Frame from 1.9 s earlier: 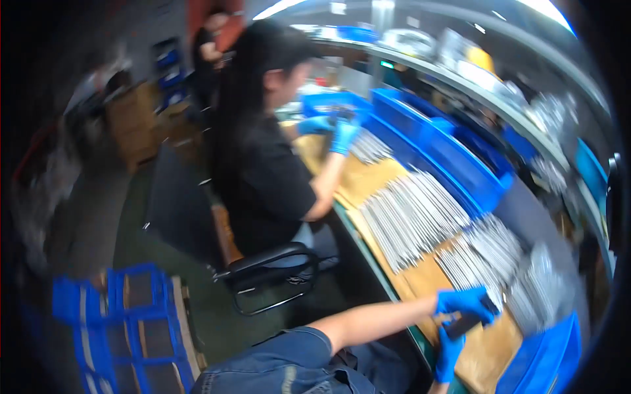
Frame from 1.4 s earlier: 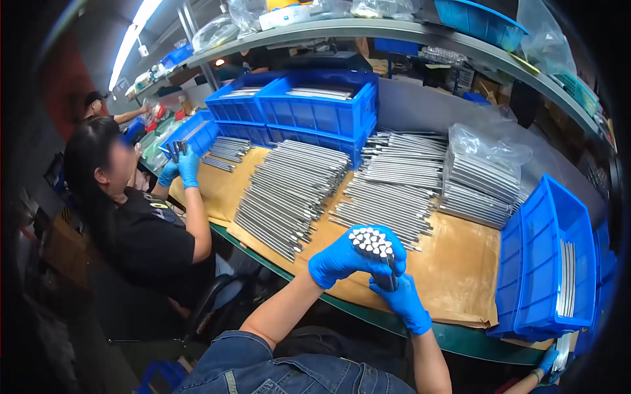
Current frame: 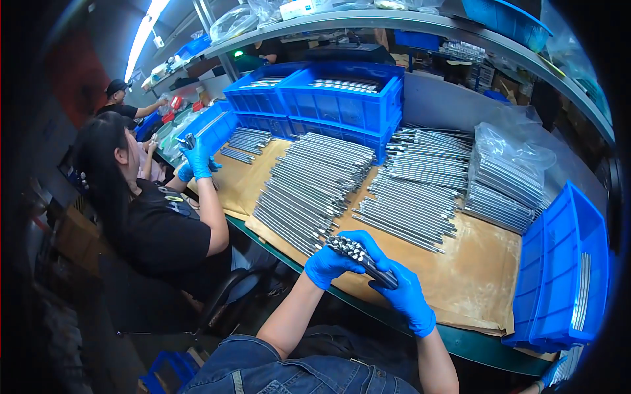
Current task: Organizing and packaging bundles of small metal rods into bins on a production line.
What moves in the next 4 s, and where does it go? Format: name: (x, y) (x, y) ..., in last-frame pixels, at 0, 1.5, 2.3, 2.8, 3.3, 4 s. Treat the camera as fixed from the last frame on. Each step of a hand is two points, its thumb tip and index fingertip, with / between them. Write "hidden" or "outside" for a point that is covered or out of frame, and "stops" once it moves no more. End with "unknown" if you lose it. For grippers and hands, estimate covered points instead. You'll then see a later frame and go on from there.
bundle of metal rods: (365, 260) (380, 257) (415, 251) (413, 255) (407, 257) (404, 258)
left hand: (362, 274)/(375, 252) (378, 273)/(403, 252) (427, 243)/(442, 215) (414, 244)/(423, 227) (400, 250)/(410, 226) (399, 253)/(408, 212)
right hand: (372, 285)/(378, 262) (378, 279)/(379, 263) (407, 262)/(403, 249) (406, 268)/(405, 254) (403, 269)/(403, 257) (401, 271)/(403, 254)

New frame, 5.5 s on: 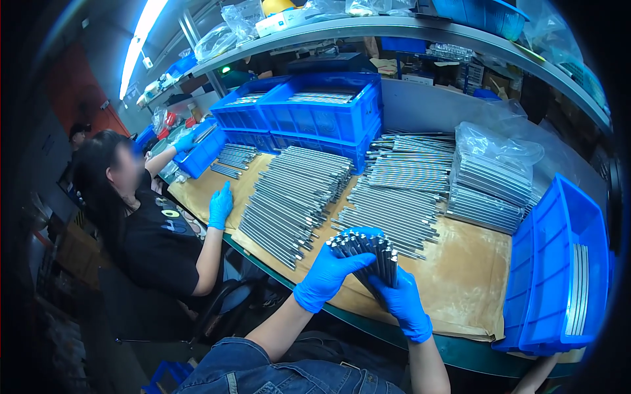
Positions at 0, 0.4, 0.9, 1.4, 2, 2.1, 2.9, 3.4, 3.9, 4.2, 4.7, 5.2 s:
bundle of metal rods: (371, 264) (369, 266) (370, 269) (379, 274) (403, 274) (396, 282) (372, 241) (570, 159) (582, 271) (578, 275) (578, 285) hidden
left hand: (370, 255)/(373, 240) (371, 260)/(375, 246) (366, 263)/(371, 248) (377, 270)/(385, 250) (405, 306)/(421, 287) (395, 314)/(411, 297) (346, 240)/(357, 236) (353, 271)/(358, 272) (360, 277)/(364, 276) (361, 279)/(365, 275) (365, 283)/(369, 280) (359, 279)/(362, 275)
right hand: (370, 279)/(372, 261) (369, 284)/(368, 264) (370, 290)/(368, 269) (379, 292)/(375, 271) (371, 295)/(383, 269) (374, 293)/(382, 273) (364, 257)/(371, 242) (566, 191)/(574, 174) (573, 284)/(577, 280) (570, 283)/(574, 281) (560, 289)/(559, 284) (437, 267)/(438, 245)

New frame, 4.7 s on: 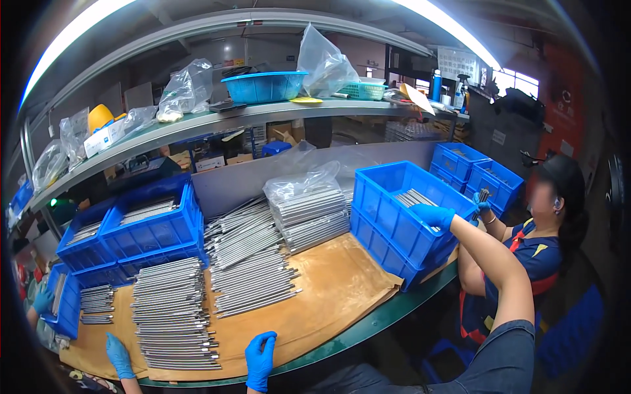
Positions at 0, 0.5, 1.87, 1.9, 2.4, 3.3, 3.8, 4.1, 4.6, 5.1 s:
bundle of metal rods: hidden (241, 302) (248, 312) (248, 312) (250, 316) (245, 322) (247, 326) (267, 309) (296, 295) (306, 307)
left hand: (272, 339)/(272, 336) (265, 339)/(265, 336) (274, 334)/(269, 329) (274, 335)/(269, 329) (276, 335)/(273, 331) (274, 338)/(269, 334) (277, 338)/(273, 334) (275, 338)/(270, 333) (273, 339)/(268, 334) (296, 344)/(293, 336)
right hand: (407, 221)/(404, 220) (307, 283)/(296, 271) (270, 307)/(263, 285) (270, 308)/(263, 286) (268, 313)/(264, 289) (275, 331)/(271, 315) (275, 322)/(273, 315) (288, 300)/(284, 293) (310, 289)/(306, 283) (325, 312)/(322, 303)

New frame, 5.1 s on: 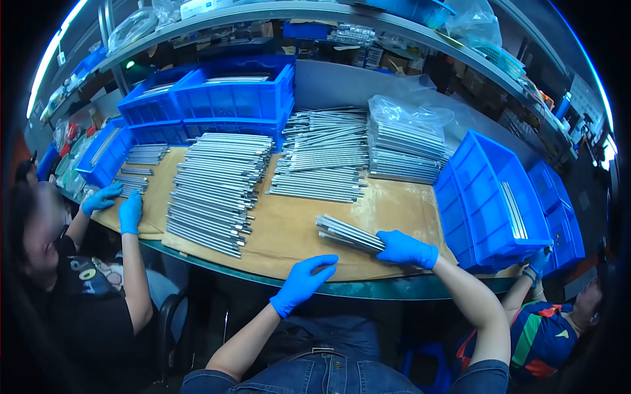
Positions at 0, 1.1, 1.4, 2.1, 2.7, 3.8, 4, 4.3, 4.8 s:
bundle of metal rods: (365, 239) (358, 232) (343, 223) (352, 285) (339, 293) (333, 295) (333, 297) (333, 298) (334, 293)
left hand: (333, 272)/(334, 262) (386, 239)/(399, 206) (367, 227)/(365, 220) (364, 293)/(370, 298) (347, 302)/(354, 305) (332, 306)/(335, 304) (333, 308)/(336, 305) (330, 310)/(334, 307) (333, 304)/(338, 302)
right hand: (377, 255)/(378, 245) (329, 258)/(325, 246) (323, 253)/(323, 245) (349, 313)/(342, 312) (334, 323)/(325, 321) (344, 328)/(334, 325) (347, 329)/(340, 324) (352, 330)/(343, 325) (355, 328)/(343, 321)

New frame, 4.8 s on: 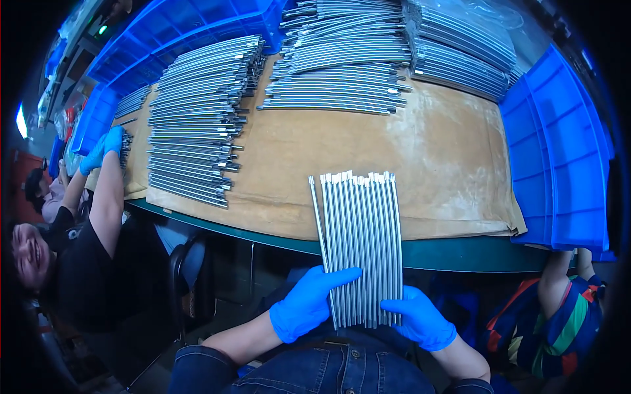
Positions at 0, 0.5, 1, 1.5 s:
right hand: (382, 304)/(370, 288) (378, 308)/(370, 291) (378, 304)/(368, 293) (371, 313)/(365, 295)

